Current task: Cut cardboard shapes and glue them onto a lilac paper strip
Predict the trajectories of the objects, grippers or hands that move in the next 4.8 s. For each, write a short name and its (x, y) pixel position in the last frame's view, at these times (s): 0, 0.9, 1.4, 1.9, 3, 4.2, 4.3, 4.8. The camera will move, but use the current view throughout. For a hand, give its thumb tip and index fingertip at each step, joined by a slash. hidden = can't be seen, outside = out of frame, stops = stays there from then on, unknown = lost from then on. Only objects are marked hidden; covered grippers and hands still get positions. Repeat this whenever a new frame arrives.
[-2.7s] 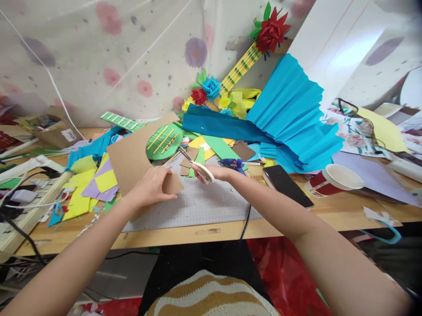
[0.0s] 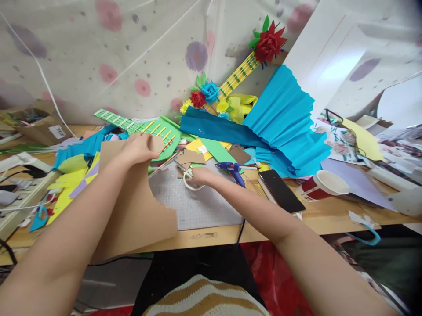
large brown cardboard sheet: (132, 206) (183, 107) (251, 116) (285, 121) (288, 135) stops
dark blue crepe paper: (219, 127) (219, 127) (219, 127) (219, 127) (217, 121) (231, 124) stops
thin cardboard strip: (163, 164) (163, 164) (163, 164) (163, 164) (171, 152) (167, 160) (166, 159) (163, 161)
left hand: (158, 154)/(152, 140) (174, 105)/(150, 76) (187, 167)/(188, 158) (183, 164)/(183, 156) (169, 167)/(173, 167) (153, 174)/(160, 170) (150, 173)/(156, 171) (176, 173)/(177, 167)
right hand: (184, 181)/(191, 180) (199, 140)/(196, 140) unknown

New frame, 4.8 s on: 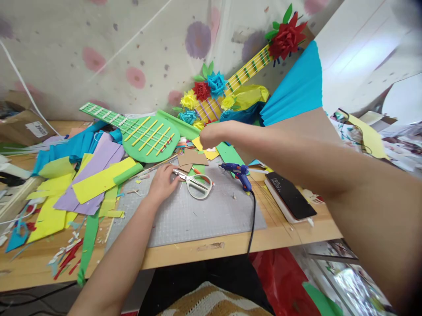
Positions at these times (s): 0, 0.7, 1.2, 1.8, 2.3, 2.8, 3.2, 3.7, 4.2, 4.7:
white-handled scissors: (195, 183) (188, 182) (211, 174) (211, 174) (205, 166) (204, 145) (208, 152) stops
small brown cardboard piece: (193, 158) (193, 158) (196, 157) (193, 153) (165, 169) (163, 165) (169, 167) (170, 165) hidden hidden
green paper rectangle: hidden (199, 172) (199, 172) (199, 172) (199, 172) (199, 172) (195, 173) (195, 152) (180, 167) (178, 168)
thin cardboard strip: (162, 163) (170, 160) hidden hidden hidden hidden hidden hidden hidden hidden
left hand: (177, 177)/(178, 169) (167, 167)/(170, 160) (190, 152)/(191, 149) (193, 163)/(187, 153) (172, 168)/(167, 165) (164, 164)/(161, 161) (169, 167)/(165, 163) (172, 168)/(168, 162) (168, 165)/(175, 164) (180, 171)/(177, 168)
right hand: (206, 149)/(211, 148) (191, 185)/(192, 178) (212, 176)/(214, 173) (215, 175)/(215, 171) (207, 166)/(208, 162) (206, 148)/(204, 145) (197, 170)/(202, 160) (206, 157)/(204, 145) (186, 170)/(192, 152) (184, 171)/(190, 154)

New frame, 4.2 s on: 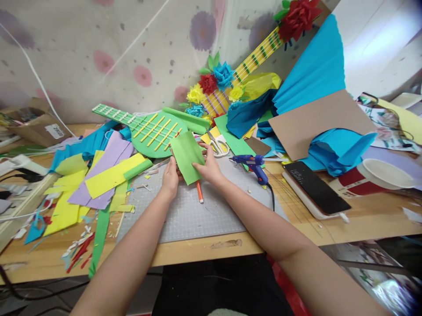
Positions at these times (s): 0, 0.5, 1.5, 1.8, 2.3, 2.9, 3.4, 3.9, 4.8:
green paper rectangle: (188, 157) (185, 158) (193, 160) (195, 165) (195, 170) (195, 167) (193, 166) (185, 162) (172, 160)
left hand: (176, 157)/(182, 158) (188, 163)/(185, 161) (188, 165)/(189, 162) (191, 167)/(188, 164) (187, 163)/(186, 162) (185, 161)/(179, 158) (187, 164)/(183, 158) (185, 162)/(188, 157) (172, 168)/(166, 158)
right hand: (194, 163)/(199, 144) (192, 163)/(198, 147) (197, 169)/(193, 161) (197, 163)/(196, 155) (197, 167)/(196, 158) (198, 161)/(196, 156) (196, 160)/(195, 156) (197, 155)/(195, 158) (199, 154)/(204, 149)

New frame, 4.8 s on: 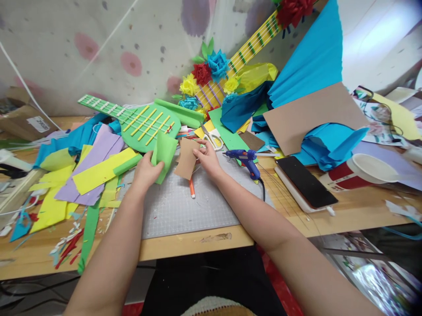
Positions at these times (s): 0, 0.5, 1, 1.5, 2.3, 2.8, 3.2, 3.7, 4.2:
white-handled scissors: (212, 139) (212, 139) (212, 139) (212, 139) (212, 139) (212, 139) (212, 139) (205, 137) (206, 146)
small brown cardboard piece: (187, 158) (183, 167) (166, 156) (194, 173) (200, 174) (199, 169) (179, 154) stops
green paper rectangle: (164, 155) (155, 157) (155, 157) (155, 157) (161, 152) (155, 158) stops
orange pen: (192, 188) (192, 188) (199, 180) (209, 160) (213, 167) (210, 165) (210, 172) (206, 170) (206, 170)
left hand: (163, 163)/(158, 153) (181, 164)/(175, 160) (166, 156)/(160, 157) (198, 173)/(190, 164) (166, 166)/(161, 158) (200, 183)/(195, 167) (177, 169)/(172, 153) (180, 168)/(176, 149) (186, 167)/(175, 154)
right hand: (191, 149)/(197, 144) (191, 151)/(190, 149) (192, 172)/(186, 167) (208, 162)/(203, 154) (208, 168)/(206, 159) (211, 164)/(207, 156) (213, 164)/(205, 158) (210, 139)/(210, 136) (210, 151)/(213, 147)

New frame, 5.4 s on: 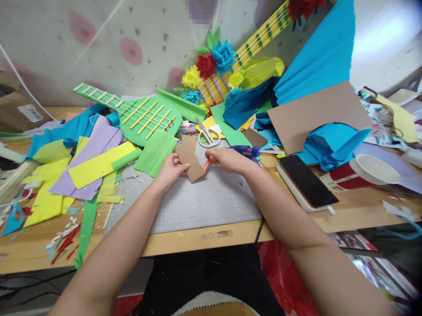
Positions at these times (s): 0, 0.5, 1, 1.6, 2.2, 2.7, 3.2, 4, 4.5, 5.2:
small brown cardboard piece: (190, 162) (196, 165) (197, 168) (201, 170) (201, 171) (201, 170) (197, 167) (212, 149) (205, 164) (204, 167)
brown cardboard scrap: (189, 141) (189, 141) (189, 141) (189, 141) (189, 141) (189, 141) (189, 141) (194, 148) (177, 163) (153, 183)
orange pen: (207, 164) (213, 170) (214, 155) (213, 155) (213, 155) (210, 156) (215, 155) (222, 148) (210, 158) (214, 149)
left hand: (193, 165)/(186, 158) (196, 172)/(188, 153) (185, 164)/(185, 148) (202, 180)/(191, 146) (200, 178)/(190, 146) (200, 178)/(189, 145) (191, 159)/(187, 148) (205, 169)/(204, 148) (184, 167)/(180, 167) (204, 171)/(196, 142)
right hand: (213, 162)/(209, 162) (218, 166)/(215, 165) (203, 153)/(206, 154) (202, 153)/(206, 156) (202, 154)/(207, 158) (199, 156)/(202, 158) (203, 152)/(203, 150) (218, 153)/(216, 142) (211, 162)/(206, 151) (208, 144)/(207, 149)

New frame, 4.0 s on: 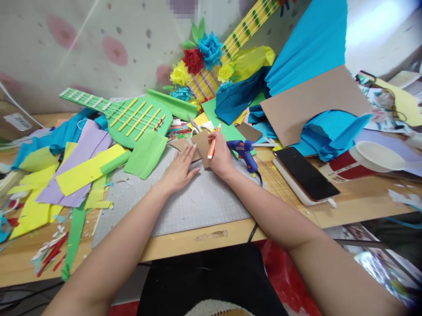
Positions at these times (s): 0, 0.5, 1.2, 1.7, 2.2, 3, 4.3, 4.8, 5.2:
small brown cardboard piece: (202, 147) (196, 163) stops
brown cardboard scrap: (182, 147) (166, 163) (142, 186) stops
orange pen: (213, 145) (202, 156) (205, 146) stops
left hand: (197, 168)/(195, 147) (175, 167)/(171, 167) (197, 170)/(186, 140) stops
right hand: (210, 150)/(207, 139) (204, 160)/(198, 150) (198, 142)/(198, 147) (196, 145)/(200, 148) stops

